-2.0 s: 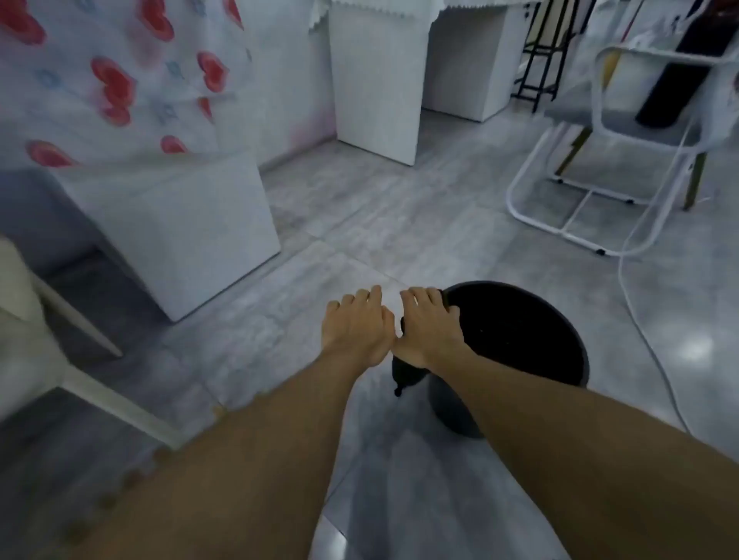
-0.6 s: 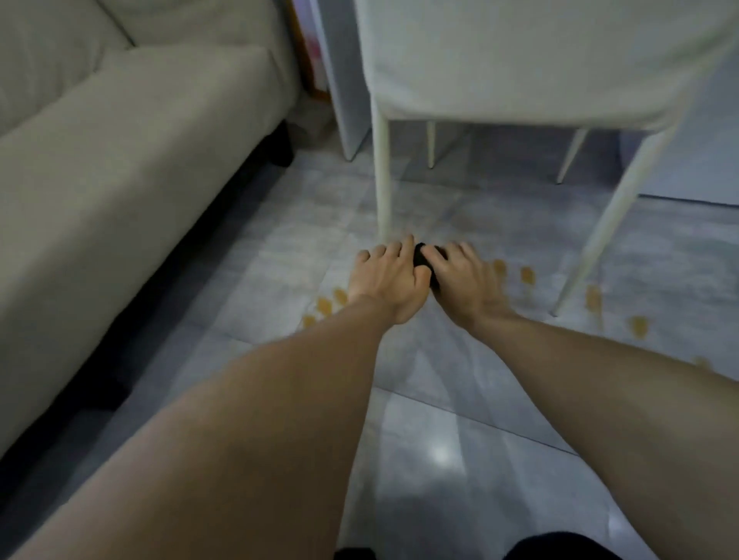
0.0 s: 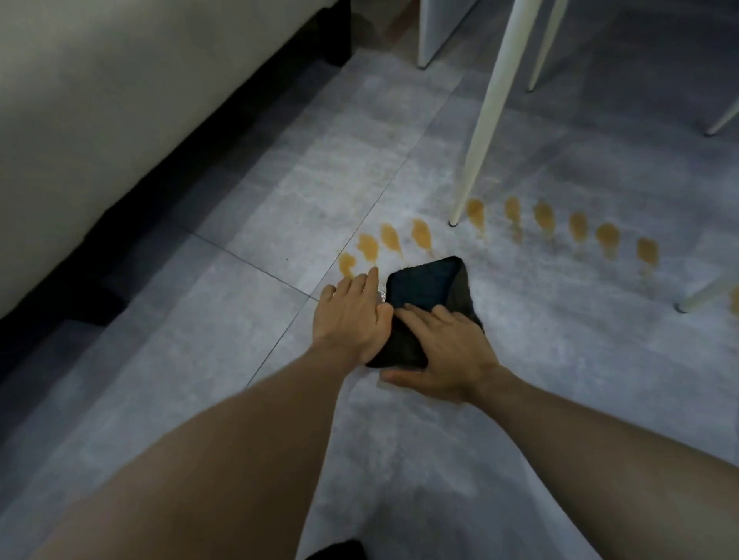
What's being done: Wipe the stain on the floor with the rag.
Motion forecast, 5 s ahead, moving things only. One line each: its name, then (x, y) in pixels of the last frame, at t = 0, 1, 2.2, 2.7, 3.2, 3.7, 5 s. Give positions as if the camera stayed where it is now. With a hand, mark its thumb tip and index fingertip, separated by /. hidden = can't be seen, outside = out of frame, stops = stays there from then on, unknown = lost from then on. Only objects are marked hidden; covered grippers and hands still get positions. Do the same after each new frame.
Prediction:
dark rag: (424, 309) (399, 256) (386, 272) (376, 277) (369, 275) (398, 256) (443, 274)
left hand: (381, 300)/(371, 266) (346, 261)/(322, 242) (332, 258)/(307, 239) (300, 279)/(294, 257) (308, 282)/(291, 257) (311, 280)/(295, 256) (363, 250)/(356, 226)
right hand: (384, 363)/(399, 308) (368, 244)/(401, 219) (367, 268)/(371, 251) (357, 274)/(363, 255) (350, 272)/(355, 254) (376, 251)/(384, 232) (427, 268)/(435, 249)

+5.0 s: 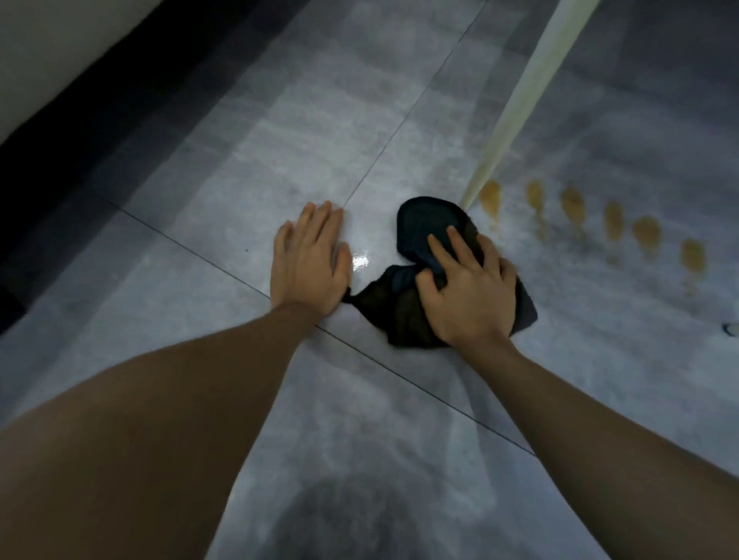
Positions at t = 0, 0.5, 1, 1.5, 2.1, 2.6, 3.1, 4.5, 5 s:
dark rag: (445, 277) (519, 278) (533, 239) (505, 197) (544, 257) (589, 300) (655, 293) (652, 311) (703, 385)
left hand: (343, 243)/(335, 211) (448, 273)/(431, 236) (469, 233)/(440, 191) (450, 226)/(439, 188) (461, 225)/(438, 190) (470, 243)/(448, 219) (551, 239)/(546, 201) (546, 231)/(546, 197) (605, 313)/(597, 266)
right hand: (426, 270)/(434, 244) (496, 264)/(509, 239) (512, 225)/(522, 206) (482, 185)/(482, 169) (532, 244)/(532, 226) (579, 286)/(580, 262) (645, 275)/(660, 256) (640, 290)/(660, 272) (691, 363)/(701, 341)

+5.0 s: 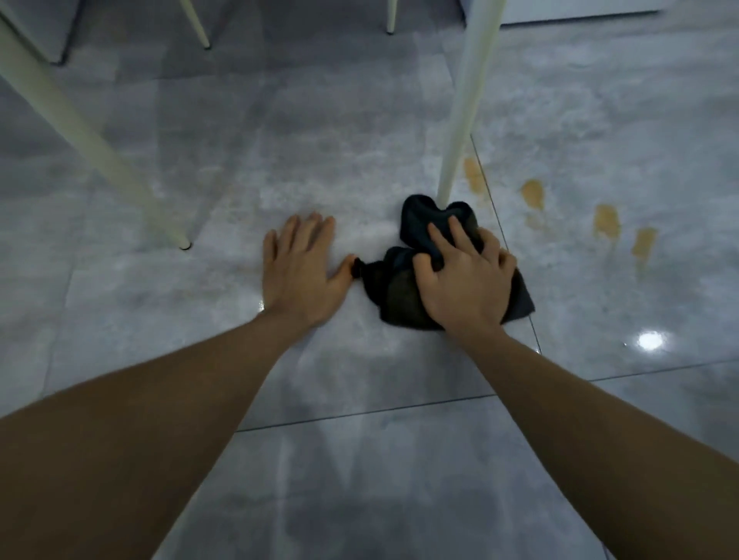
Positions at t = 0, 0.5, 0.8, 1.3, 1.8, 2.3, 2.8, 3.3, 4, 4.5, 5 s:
dark rag: (445, 266) (494, 250) (517, 235) (507, 184) (507, 212) (536, 267) (583, 289) (588, 249) (601, 207) (652, 241) (586, 270)
left hand: (349, 257)/(330, 221) (443, 221)/(419, 191) (443, 223)/(419, 186) (440, 220)/(418, 185) (440, 218)/(418, 184) (455, 243)/(451, 236) (524, 219)/(506, 183) (519, 216)/(509, 180) (514, 212)/(507, 179) (516, 211)/(507, 177) (494, 243)/(491, 227)
right hand: (423, 256)/(430, 232) (472, 240)/(477, 218) (503, 222)/(508, 202) (488, 171)/(491, 155) (488, 201)/(494, 182) (523, 257)/(527, 234) (573, 278)/(573, 253) (577, 237)/(580, 216) (587, 187)/(595, 174) (639, 226)/(645, 208) (565, 260)/(574, 233)

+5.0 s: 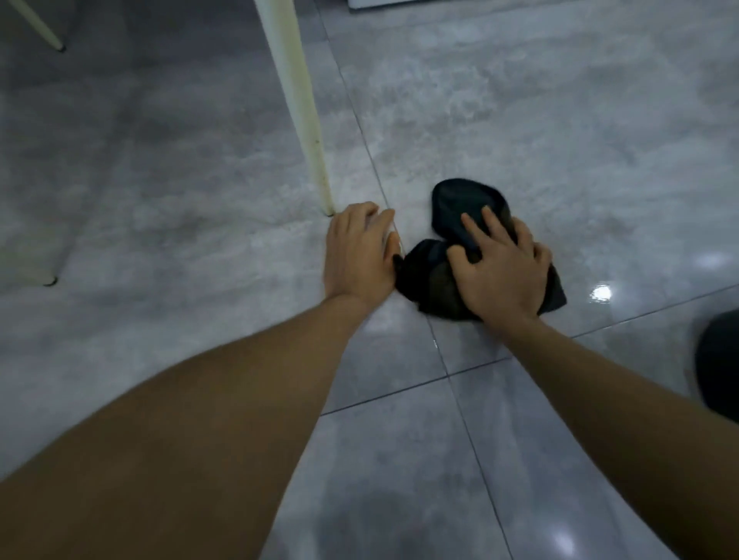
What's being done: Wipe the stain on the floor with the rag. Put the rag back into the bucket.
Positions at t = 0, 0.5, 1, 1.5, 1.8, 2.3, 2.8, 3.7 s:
dark rag: (476, 254) (362, 291) (233, 313) (85, 361) (30, 382) (146, 359) (536, 207) outside
left hand: (385, 238)/(384, 221) (269, 297)/(256, 259) (96, 362)/(64, 329) outside outside (117, 368)/(101, 362) (502, 191)/(483, 163) outside
right hand: (453, 247)/(464, 218) (336, 294)/(346, 259) (202, 320)/(214, 284) (42, 382)/(55, 342) outside (113, 332)/(156, 305) (552, 135)/(579, 141) outside

